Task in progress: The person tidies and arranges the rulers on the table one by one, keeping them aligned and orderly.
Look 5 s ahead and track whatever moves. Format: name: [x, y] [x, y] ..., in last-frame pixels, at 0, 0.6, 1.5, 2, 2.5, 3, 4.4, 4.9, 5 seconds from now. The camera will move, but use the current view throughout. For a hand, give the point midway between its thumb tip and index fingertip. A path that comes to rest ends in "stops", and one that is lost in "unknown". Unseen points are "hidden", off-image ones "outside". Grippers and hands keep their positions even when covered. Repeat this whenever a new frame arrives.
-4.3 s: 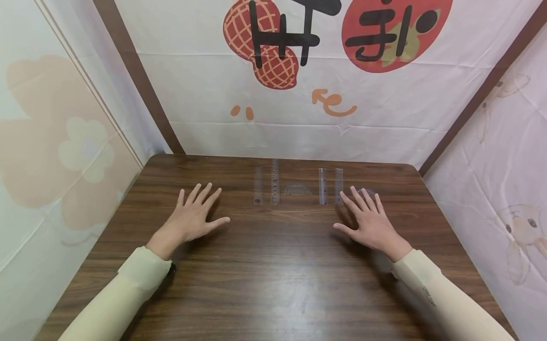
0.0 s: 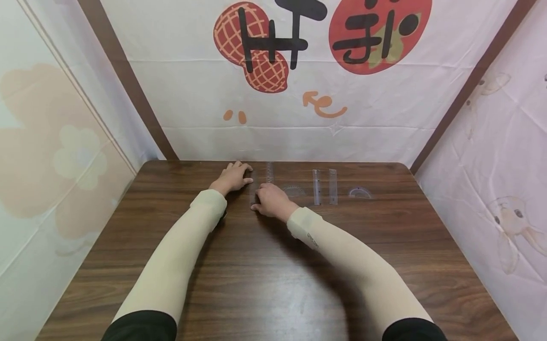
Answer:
clear ruler with small dark label: [253, 189] [253, 189] [250, 192] [252, 198] [256, 207] [262, 215] [259, 237] [258, 245] [258, 245]
left hand: [242, 174] [239, 174] [234, 173] [234, 178] [238, 185] [242, 198] [244, 218] [245, 225] [245, 225]
right hand: [244, 202] [243, 201] [244, 204] [247, 212] [252, 223] [257, 232] [256, 258] [254, 266] [253, 266]

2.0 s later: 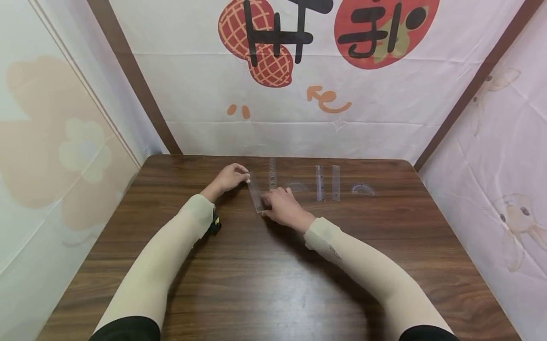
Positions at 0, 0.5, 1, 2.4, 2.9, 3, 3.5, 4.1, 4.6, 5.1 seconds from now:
clear ruler with small dark label: [255, 193] [259, 202] [265, 210] [262, 232] [261, 239] [261, 239] [260, 242] stops
left hand: [238, 173] [241, 180] [245, 193] [247, 213] [248, 220] [248, 220] [248, 223] [248, 223] [248, 222] [248, 214]
right hand: [250, 207] [255, 218] [260, 227] [259, 252] [257, 260] stops

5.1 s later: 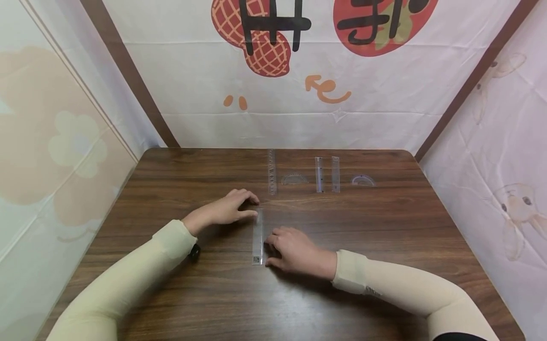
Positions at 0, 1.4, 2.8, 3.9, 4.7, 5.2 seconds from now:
left hand: [246, 208] [255, 163] [257, 153] [254, 154] [249, 149] [242, 148]
right hand: [256, 253] [265, 187] stops

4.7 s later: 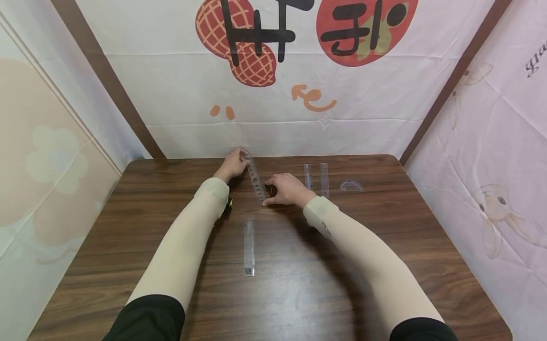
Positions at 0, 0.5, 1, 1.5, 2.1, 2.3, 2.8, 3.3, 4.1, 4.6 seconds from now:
long clear stencil ruler: [256, 180] [253, 180] [253, 180] [259, 184] [265, 191] [266, 193] [270, 204] [271, 213] [269, 230] [268, 234]
left hand: [238, 158] [230, 157] [228, 157] [233, 160] [242, 164] [243, 168] [248, 180] [251, 188] [254, 201] [253, 207]
right hand: [253, 193] [251, 193] [252, 195] [259, 199] [264, 207] [264, 211] [268, 223] [268, 235] [264, 253] [262, 258]

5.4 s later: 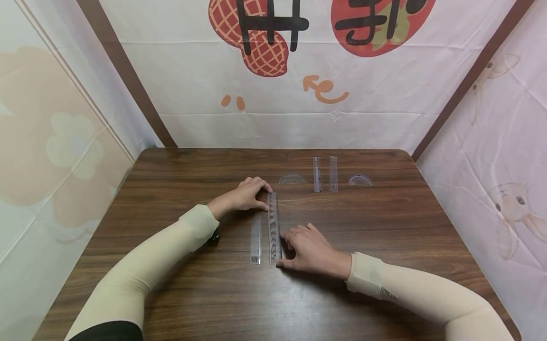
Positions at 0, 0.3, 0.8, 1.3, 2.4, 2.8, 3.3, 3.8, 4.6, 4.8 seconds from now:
left hand: [260, 200] [260, 200] [260, 200] [260, 200] [260, 198] [263, 191] [275, 182] [288, 172] [293, 171] [293, 171]
right hand: [268, 250] [268, 250] [268, 249] [267, 249] [268, 246] [278, 237] [297, 215] [308, 197] [310, 185] [310, 185]

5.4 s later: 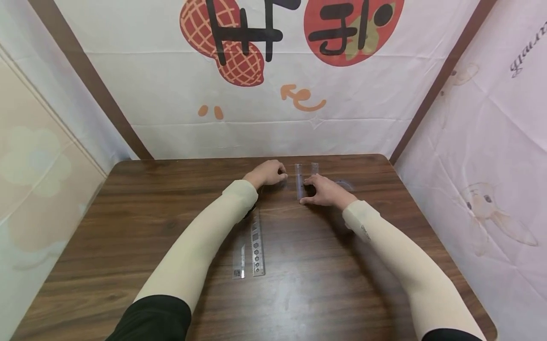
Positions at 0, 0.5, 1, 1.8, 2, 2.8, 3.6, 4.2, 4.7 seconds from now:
blue-tinted clear ruler: [300, 182] [300, 182] [300, 182] [300, 183] [299, 183] [296, 181] [293, 179] [286, 184] [281, 194]
left hand: [276, 175] [282, 173] [286, 166] [287, 168] [286, 169] [280, 163] [276, 159] [267, 164] [263, 173]
right hand: [291, 191] [291, 191] [291, 191] [291, 191] [291, 191] [291, 191] [288, 190] [282, 197] [278, 209]

